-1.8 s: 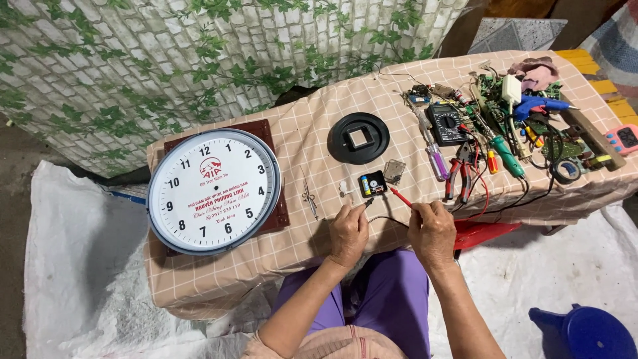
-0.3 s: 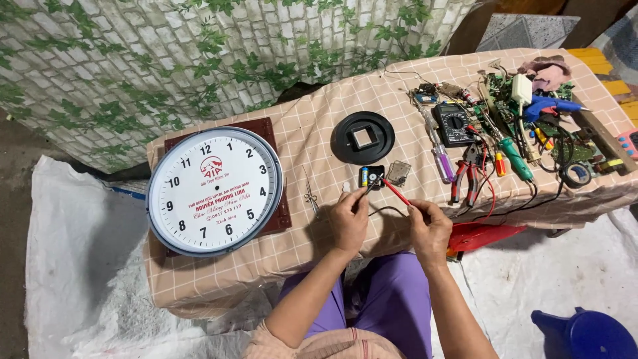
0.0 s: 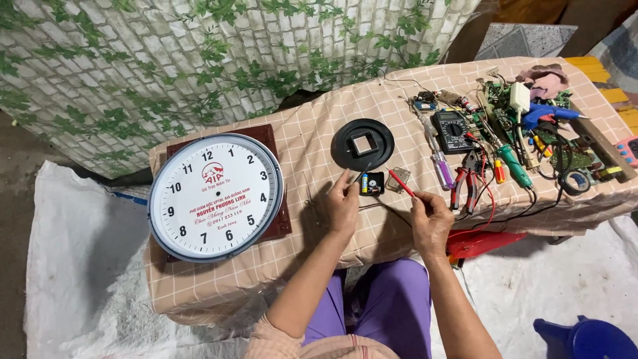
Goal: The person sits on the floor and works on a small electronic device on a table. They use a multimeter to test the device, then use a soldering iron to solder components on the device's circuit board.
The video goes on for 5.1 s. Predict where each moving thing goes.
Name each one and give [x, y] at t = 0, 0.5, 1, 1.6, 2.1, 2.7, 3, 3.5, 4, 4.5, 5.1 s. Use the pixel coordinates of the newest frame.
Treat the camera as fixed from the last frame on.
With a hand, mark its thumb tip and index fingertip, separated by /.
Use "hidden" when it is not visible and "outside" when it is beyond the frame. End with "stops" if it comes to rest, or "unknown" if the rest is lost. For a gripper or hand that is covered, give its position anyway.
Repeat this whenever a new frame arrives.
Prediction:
small black clock movement with battery: [372, 183] [374, 175] [375, 175] [381, 178] [363, 135] stops
red multimeter probe: [403, 184] [402, 180] [402, 180] [408, 154] [404, 146] [395, 148] [390, 148] [386, 148] [386, 146] stops
black multimeter probe: [359, 176] [366, 175] [366, 176] [374, 176] [358, 132] [357, 131] [351, 138] [354, 149] [355, 147] stops
left hand: [358, 186]/[350, 171] [368, 180]/[363, 170] [370, 180]/[361, 171] [374, 179]/[368, 167] [360, 137]/[354, 130] [362, 134]/[354, 127] [358, 137]/[358, 130] [360, 149]/[359, 146] stops
right hand: [413, 201]/[413, 195] [414, 197]/[415, 191] [413, 196]/[416, 191] [419, 168]/[421, 162] [415, 161]/[416, 155] [407, 161]/[408, 156] [403, 161]/[403, 157] [398, 160]/[397, 156] [398, 159]/[397, 156] [397, 158]/[396, 155] [398, 152]/[395, 154]

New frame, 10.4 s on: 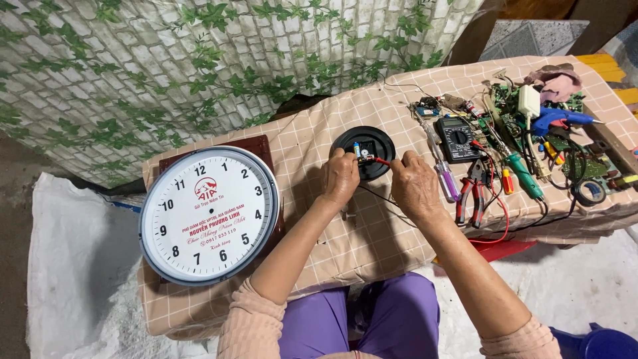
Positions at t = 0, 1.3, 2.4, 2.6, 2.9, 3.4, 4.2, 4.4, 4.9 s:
red multimeter probe: [384, 162] [383, 163] [382, 163] [382, 162] [382, 162] [383, 162] [404, 167] [399, 173] [411, 169]
black multimeter probe: [358, 161] [359, 160] [359, 163] [359, 162] [360, 162] [361, 162] [355, 166] [354, 172] [351, 189]
left hand: [356, 162]/[356, 160] [356, 160]/[355, 160] [360, 165]/[357, 166] [362, 166]/[359, 167] [359, 167]/[358, 167] [359, 165]/[360, 165] [358, 165]/[358, 162] [359, 170]/[359, 166] [357, 183]/[358, 179]
right hand: [398, 170]/[397, 172] [398, 172]/[397, 173] [397, 172]/[395, 173] [397, 172]/[395, 173] [398, 171]/[395, 172] [398, 170]/[396, 170] [413, 177]/[413, 174] [411, 185]/[411, 182] [418, 184]/[421, 180]

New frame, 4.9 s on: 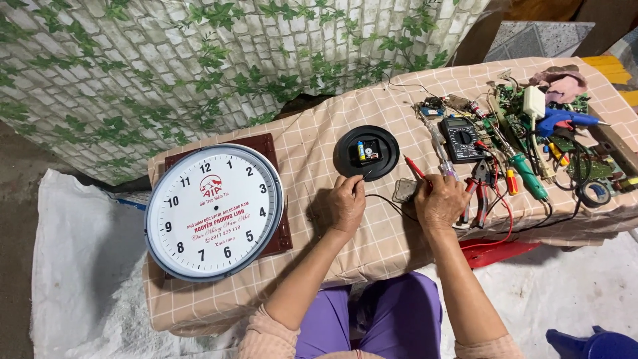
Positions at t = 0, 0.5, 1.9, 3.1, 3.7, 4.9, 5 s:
red multimeter probe: [416, 169] [410, 174] [408, 169] [393, 165] [388, 164] stops
black multimeter probe: [355, 187] [354, 186] [360, 173] [362, 167] stops
left hand: [362, 182]/[362, 178] [361, 181]/[363, 176] [365, 169]/[367, 165] [363, 167]/[362, 164] stops
right hand: [423, 184]/[426, 180] [464, 147]/[466, 140] [422, 186]/[422, 178] [405, 175]/[406, 174] [401, 173]/[403, 174] stops

